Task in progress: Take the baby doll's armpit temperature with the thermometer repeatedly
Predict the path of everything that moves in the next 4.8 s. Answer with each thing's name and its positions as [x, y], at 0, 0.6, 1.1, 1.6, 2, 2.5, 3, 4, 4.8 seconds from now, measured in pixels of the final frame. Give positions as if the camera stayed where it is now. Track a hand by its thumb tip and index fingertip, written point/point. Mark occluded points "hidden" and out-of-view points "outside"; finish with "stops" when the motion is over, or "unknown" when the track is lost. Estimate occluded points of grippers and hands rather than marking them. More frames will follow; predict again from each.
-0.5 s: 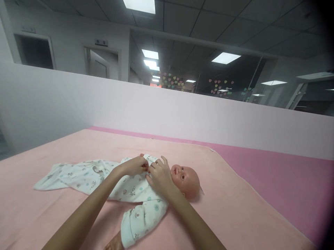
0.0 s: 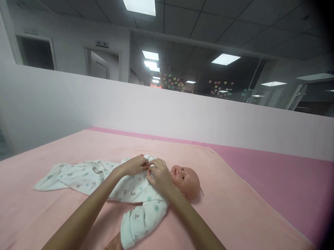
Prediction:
left hand: [149, 166]/[143, 171] [149, 166]/[144, 172] [146, 168]/[148, 170] [132, 172]/[134, 174] [134, 172]/[135, 175] [136, 169]/[135, 173] [136, 172]/[135, 175] [137, 170]/[138, 173] [132, 171]/[134, 169]
right hand: [150, 171]/[148, 174] [152, 170]/[150, 174] [151, 169]/[149, 167] [146, 173]/[143, 173] [137, 175]/[137, 177] [138, 173]/[139, 174] [138, 175]/[138, 173] [141, 172]/[142, 173] [156, 170]/[151, 166]

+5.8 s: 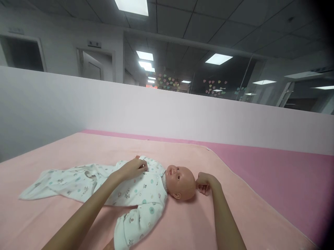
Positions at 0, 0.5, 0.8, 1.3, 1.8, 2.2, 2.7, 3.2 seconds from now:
glass thermometer with blue end: [197, 186] [195, 158] [191, 155] [189, 155] [183, 152] [161, 166] [155, 163] hidden
left hand: [148, 167]/[146, 173] [140, 174]/[140, 173] [143, 175]/[144, 175] [145, 176]/[149, 175] [152, 163]/[153, 166] [152, 157]/[152, 160] stops
right hand: [198, 190]/[199, 189] [199, 167]/[199, 166] [195, 165]/[195, 165] [193, 163]/[193, 165] [190, 159]/[188, 163] [173, 165]/[170, 171] [160, 164]/[159, 164] [162, 166]/[159, 166]

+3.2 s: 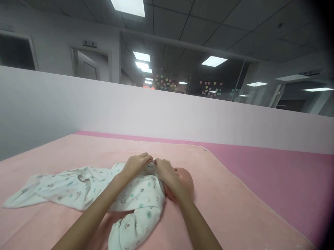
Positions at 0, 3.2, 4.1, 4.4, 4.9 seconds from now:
right hand: [159, 168]/[156, 168] [163, 176]/[155, 174] [179, 161]/[174, 166] [184, 162]/[175, 164] [182, 163]/[169, 169]

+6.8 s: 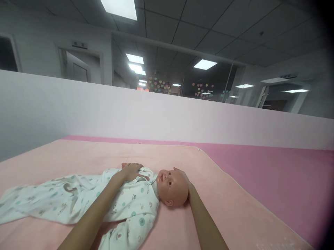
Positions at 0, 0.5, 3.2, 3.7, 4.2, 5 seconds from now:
left hand: [147, 176]/[144, 168] [147, 177]/[144, 168] [147, 164]/[147, 167] [146, 166]/[150, 167] [144, 164]/[147, 166] [145, 181]/[147, 183]

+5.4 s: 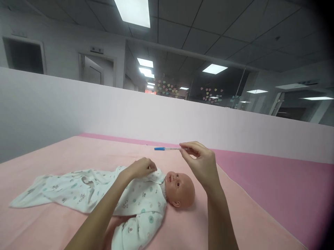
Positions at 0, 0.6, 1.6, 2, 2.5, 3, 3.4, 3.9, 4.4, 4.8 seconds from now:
glass thermometer with blue end: [168, 149] [167, 145] [171, 148] [167, 148] [165, 150] [165, 151] [166, 152] [167, 152] [169, 152] [197, 150]
right hand: [184, 149]/[180, 146] [182, 147]/[181, 143] [186, 152]/[189, 148] [185, 152]/[186, 148] [182, 154]/[183, 151] [182, 154]/[183, 151] [182, 155]/[183, 151] [183, 155]/[184, 151] [185, 154]/[185, 151] [209, 151]/[209, 149]

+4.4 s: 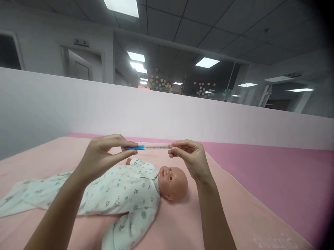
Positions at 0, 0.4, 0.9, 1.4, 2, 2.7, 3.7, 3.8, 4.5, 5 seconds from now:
glass thermometer with blue end: [149, 147] [185, 144] [190, 171] [191, 184] stops
left hand: [136, 152]/[140, 146] [152, 157]/[155, 138] [149, 157]/[152, 147] [154, 165]/[154, 168] [148, 176]/[147, 178] [148, 175]/[147, 179] [151, 173]/[151, 176] [150, 173]/[150, 177] [143, 175]/[150, 176] [149, 178]/[151, 179]
right hand: [173, 149]/[173, 145] [199, 144]/[199, 142] [198, 171]/[195, 170] [195, 178]/[194, 177] [155, 178]/[149, 180] [158, 181]/[151, 180] [157, 173]/[155, 174] [157, 173]/[155, 174] [154, 174]/[155, 179] [154, 177]/[155, 182]

